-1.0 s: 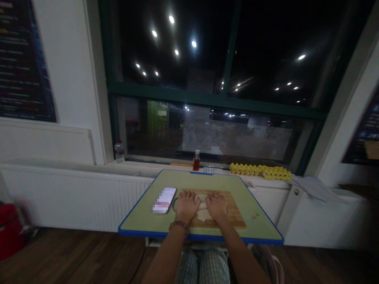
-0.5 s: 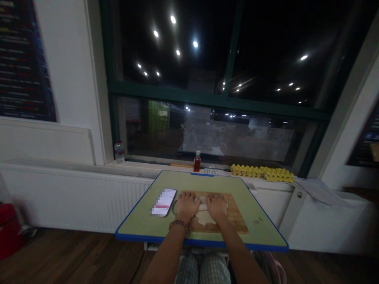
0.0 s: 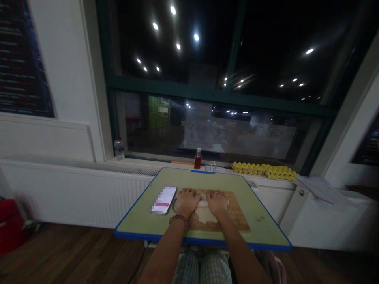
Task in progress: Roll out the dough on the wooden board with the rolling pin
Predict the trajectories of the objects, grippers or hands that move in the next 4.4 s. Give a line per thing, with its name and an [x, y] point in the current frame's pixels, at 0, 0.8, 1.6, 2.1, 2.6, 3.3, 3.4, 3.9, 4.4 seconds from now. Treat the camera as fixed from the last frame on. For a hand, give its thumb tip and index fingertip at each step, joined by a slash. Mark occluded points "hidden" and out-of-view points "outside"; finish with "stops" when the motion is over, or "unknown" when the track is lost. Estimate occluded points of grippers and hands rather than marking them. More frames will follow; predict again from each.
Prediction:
right hand: [210, 195]/[210, 197] [209, 194]/[209, 196] [207, 194]/[208, 194] [207, 191]/[207, 192] [207, 191]/[207, 193] [207, 190]/[207, 192] [207, 189]/[207, 192] stops

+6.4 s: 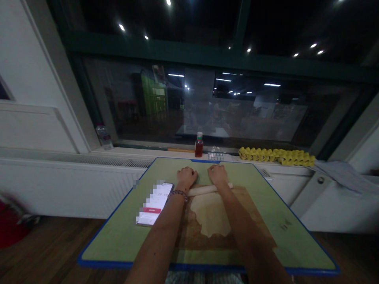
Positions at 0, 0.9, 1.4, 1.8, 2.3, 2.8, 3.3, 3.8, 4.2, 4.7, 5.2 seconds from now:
wooden rolling pin: [206, 189] [205, 188] [206, 190] [206, 193] [204, 201] [209, 200] [214, 213] [218, 223] [218, 215] [218, 219] [216, 224]
left hand: [195, 172]/[193, 175] [194, 170]/[192, 174] [195, 172]/[194, 176] [199, 175]/[198, 177] [185, 188]/[180, 177] [200, 196]/[198, 190] [210, 225]/[207, 206] [209, 248]/[210, 219] [208, 221]/[203, 199] [205, 231]/[204, 209] [202, 238]/[204, 216]
right hand: [210, 168]/[210, 170] [209, 165]/[209, 167] [209, 169]/[209, 171] [210, 177]/[210, 178] [215, 189]/[213, 185] [217, 190]/[214, 186] [226, 217]/[220, 201] [234, 233]/[225, 214] [232, 223]/[227, 207] [234, 226]/[230, 211] [234, 233]/[226, 215]

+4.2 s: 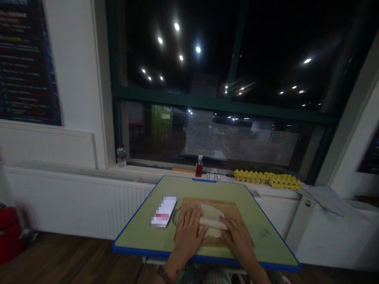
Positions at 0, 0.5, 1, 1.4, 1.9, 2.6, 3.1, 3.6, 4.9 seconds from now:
wooden rolling pin: [213, 223] [213, 225] [211, 229] [211, 233] [210, 231] [210, 231] [209, 218] stops
left hand: [205, 227]/[202, 209] [202, 234]/[202, 217] [200, 238]/[202, 221] [201, 249]/[202, 228] [201, 244]/[202, 224] [201, 245]/[201, 224] [203, 213]/[200, 206] [203, 215]/[200, 204] [203, 211]/[199, 206]
right hand: [224, 231]/[220, 218] [225, 232]/[222, 220] [225, 237]/[219, 224] [224, 237]/[220, 223] [223, 232]/[220, 220] [221, 234]/[222, 220] [219, 210]/[218, 207] [219, 211]/[218, 209] [216, 207]/[216, 201]

